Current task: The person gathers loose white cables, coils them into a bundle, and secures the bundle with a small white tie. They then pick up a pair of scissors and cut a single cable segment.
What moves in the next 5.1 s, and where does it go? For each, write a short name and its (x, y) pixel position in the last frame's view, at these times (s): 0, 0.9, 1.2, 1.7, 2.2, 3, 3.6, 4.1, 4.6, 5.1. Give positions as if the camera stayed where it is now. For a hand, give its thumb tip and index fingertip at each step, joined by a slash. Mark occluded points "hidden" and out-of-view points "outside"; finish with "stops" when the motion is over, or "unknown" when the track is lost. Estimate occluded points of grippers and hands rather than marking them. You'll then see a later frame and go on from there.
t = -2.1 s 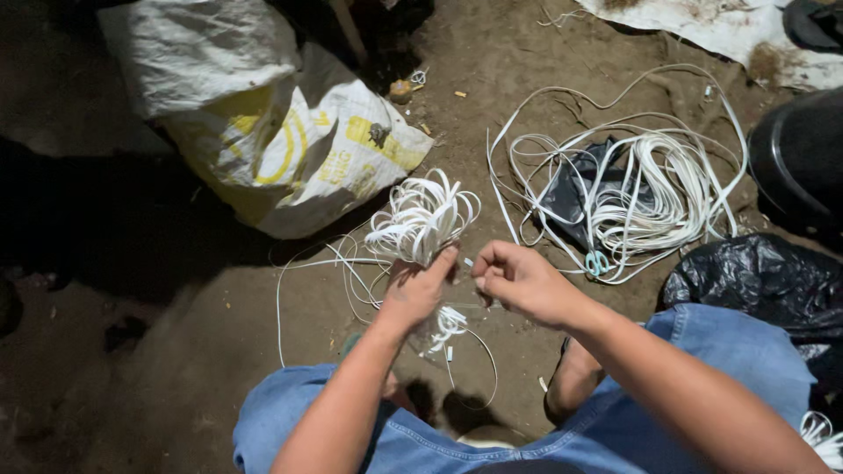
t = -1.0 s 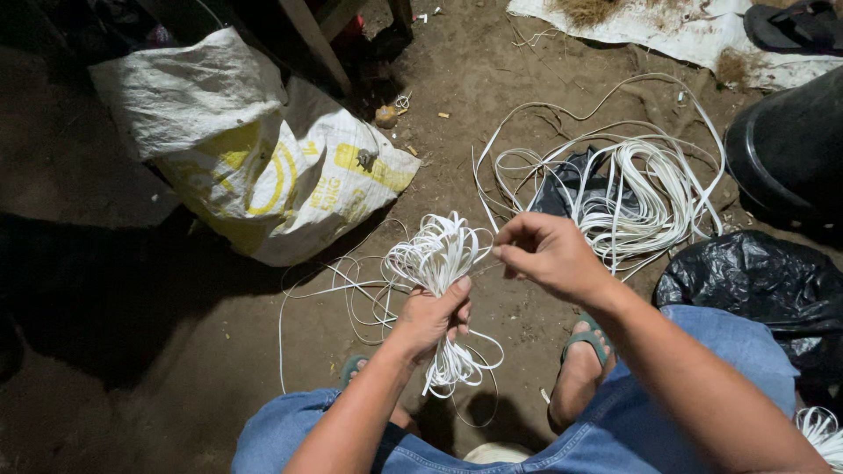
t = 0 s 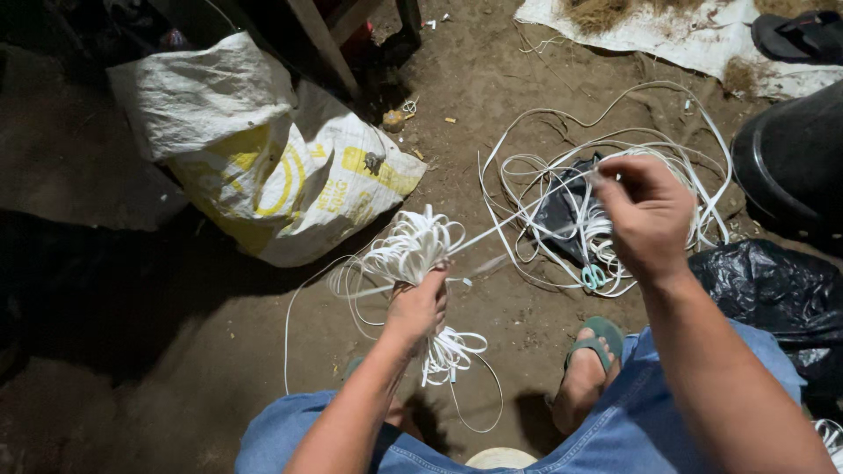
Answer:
coiled white cable bundle: (419, 263) (404, 270) (416, 271) (473, 300) (485, 283) (184, 270) (432, 273) (441, 283) (408, 271) (396, 270)
left hand: (443, 270)/(449, 290) (439, 270)/(438, 280) (449, 282)/(445, 294) (493, 342)/(488, 336) (492, 336)/(490, 341) (227, 245)/(245, 267) (453, 281)/(471, 309) (465, 305)/(474, 313) (429, 298)/(442, 298) (421, 270)/(437, 291)
right hand: (592, 181)/(596, 171) (465, 319)/(452, 304) (474, 307)/(470, 289) (468, 336)/(447, 298) (461, 301)/(441, 294) (494, 289)/(489, 287) (480, 292)/(468, 276) (478, 290)/(474, 283) (547, 227)/(552, 217) (513, 248)/(501, 242)

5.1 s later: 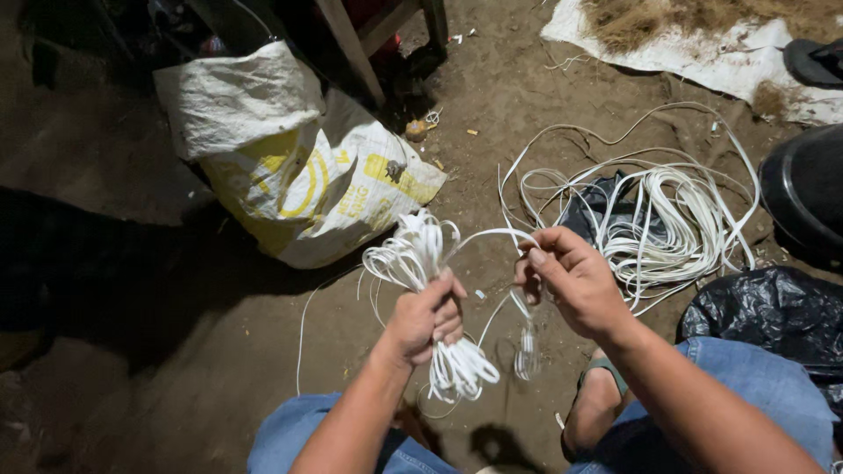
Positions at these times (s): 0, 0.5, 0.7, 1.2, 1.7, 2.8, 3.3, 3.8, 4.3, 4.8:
coiled white cable bundle: (420, 271) (455, 290) (462, 298) (392, 269) (326, 262) (341, 246) (454, 283) (468, 296) stops
left hand: (444, 272)/(459, 295) (490, 297)/(483, 329) (499, 323)/(492, 318) (422, 269)/(441, 278) (347, 239)/(370, 255) (367, 258)/(371, 244) (476, 294)/(493, 304) (493, 316)/(501, 309) stops
right hand: (538, 255)/(525, 249) (500, 277)/(492, 274) (497, 280)/(489, 278) (471, 312)/(455, 304) (480, 317)/(490, 330) (552, 291)/(537, 275) (505, 286)/(505, 283) (497, 298)/(490, 288) stops

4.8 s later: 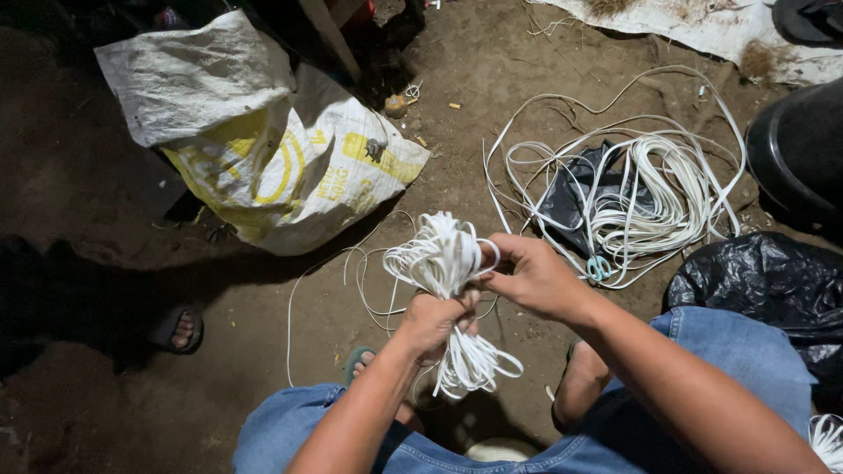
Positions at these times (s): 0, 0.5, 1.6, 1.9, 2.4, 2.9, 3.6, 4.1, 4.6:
coiled white cable bundle: (445, 279) (446, 263) (424, 263) (381, 269) (340, 242) (217, 254) hidden hidden hidden
large black plastic bag: (761, 283) (761, 283) (761, 283) (761, 283) (761, 283) (761, 283) (761, 283) (755, 302) (778, 291)
left hand: (477, 298)/(484, 293) (450, 299)/(467, 281) (448, 263)/(464, 275) (395, 250)/(420, 276) (355, 214)/(370, 253) (248, 223)/(260, 247) (296, 188)/(308, 212) (324, 184)/(334, 206) (327, 182)/(336, 201)
right hand: (476, 280)/(471, 269) (549, 222)/(544, 210) (459, 297)/(453, 288) (448, 303)/(443, 295) (457, 299)/(455, 290) (488, 293)/(484, 296) (659, 280)/(645, 247) (747, 344)/(783, 362) (831, 321)/(833, 310)

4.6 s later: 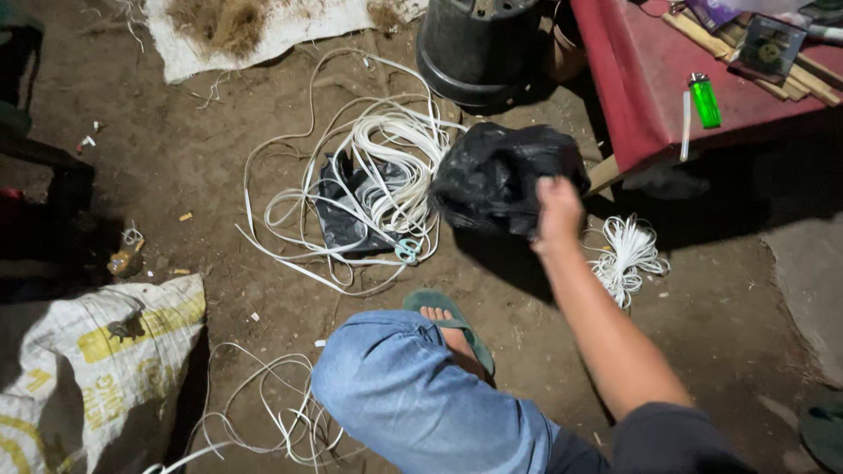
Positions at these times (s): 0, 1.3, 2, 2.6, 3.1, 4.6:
large black plastic bag: (507, 180) (529, 199) (553, 203) (518, 207) (518, 207) (509, 196)
thin orange strip: hidden hidden hidden (580, 194) (561, 181) hidden
left hand: (43, 445)/(75, 450) (50, 456)/(79, 451) (71, 450)/(97, 441) (73, 442)/(98, 431) (81, 447)/(104, 432) (45, 464)/outside
right hand: (545, 178)/(542, 168) (526, 224)/(539, 210) (530, 217)/(537, 219) (615, 199)/(602, 197) (591, 165)/(592, 157) (578, 205)/(568, 182)

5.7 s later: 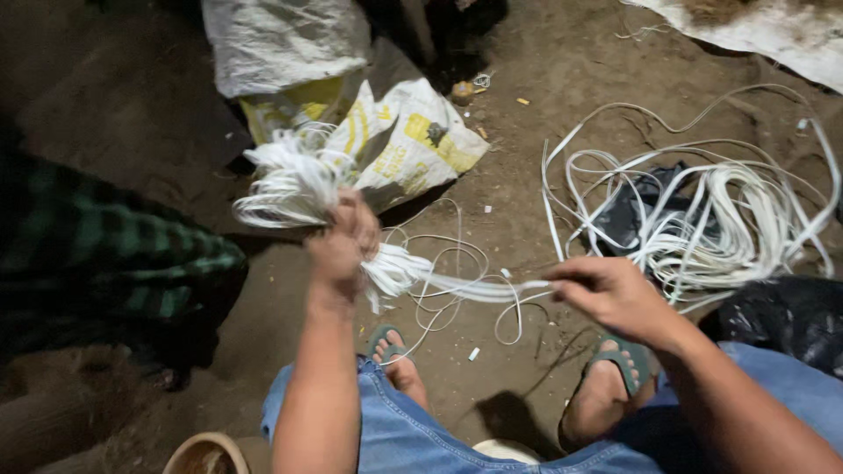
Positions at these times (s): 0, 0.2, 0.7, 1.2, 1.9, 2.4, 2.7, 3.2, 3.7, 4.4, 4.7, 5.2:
coiled white cable bundle: (323, 204) (427, 229) (354, 205) (375, 217) (475, 260) (475, 265) (491, 272) (493, 280) (463, 256) (454, 264) (408, 241) (250, 225)
left hand: (350, 199)/(367, 205) (447, 235)/(460, 237) (384, 191)/(396, 216) (412, 238)/(414, 221) (497, 267)/(504, 289) (499, 272)/(509, 285) (511, 286)/(513, 302) (515, 297)/(511, 312) (487, 257)/(481, 286) (491, 258)/(500, 269) (428, 224)/(446, 260) (263, 196)/(294, 234)
right hand: (559, 287)/(548, 280) (531, 292)/(536, 293) (594, 273)/(574, 264) (545, 290)/(544, 298) (509, 293)/(510, 291) (502, 295)/(504, 294) (545, 272)/(542, 266) (548, 259)/(544, 255) (622, 220)/(620, 206) (509, 290)/(497, 278) (519, 288)/(506, 282) (549, 280)/(542, 286)

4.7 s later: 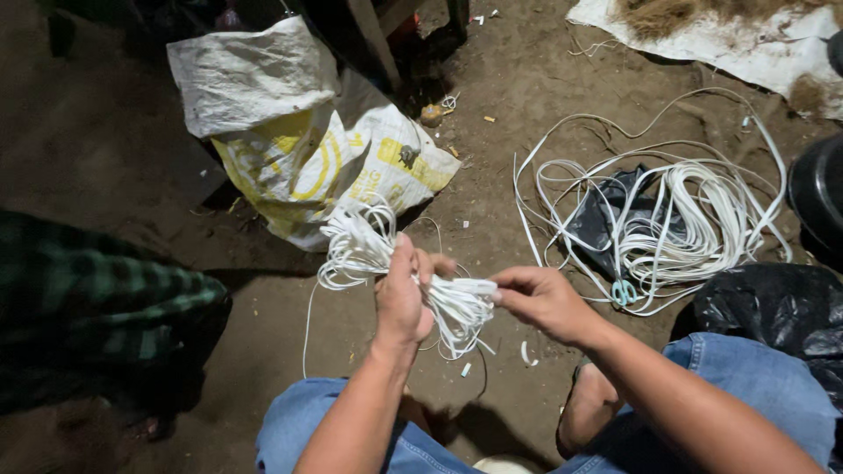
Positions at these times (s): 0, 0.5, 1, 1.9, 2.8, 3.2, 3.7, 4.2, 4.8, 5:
coiled white cable bundle: (382, 261) (217, 260) (329, 248) (458, 281) (476, 293) (454, 288) (448, 284) (462, 283) (413, 268) (414, 271)
left hand: (400, 242)/(421, 276) (228, 229)/(263, 265) (354, 244)/(367, 246) (481, 292)/(497, 292) (505, 317)/(500, 327) (477, 300)/(474, 311) (472, 307)/(478, 295) (501, 303)/(504, 286) (444, 257)/(447, 281) (446, 261)/(449, 281)
right hand: (495, 297)/(482, 292) (524, 286)/(518, 292) (522, 316)/(515, 309) (518, 273)/(510, 263) (519, 270)/(511, 260) (526, 260)/(517, 245) (498, 272)/(493, 271) (493, 280)/(487, 273) (460, 359)/(449, 281) (461, 348)/(454, 319)

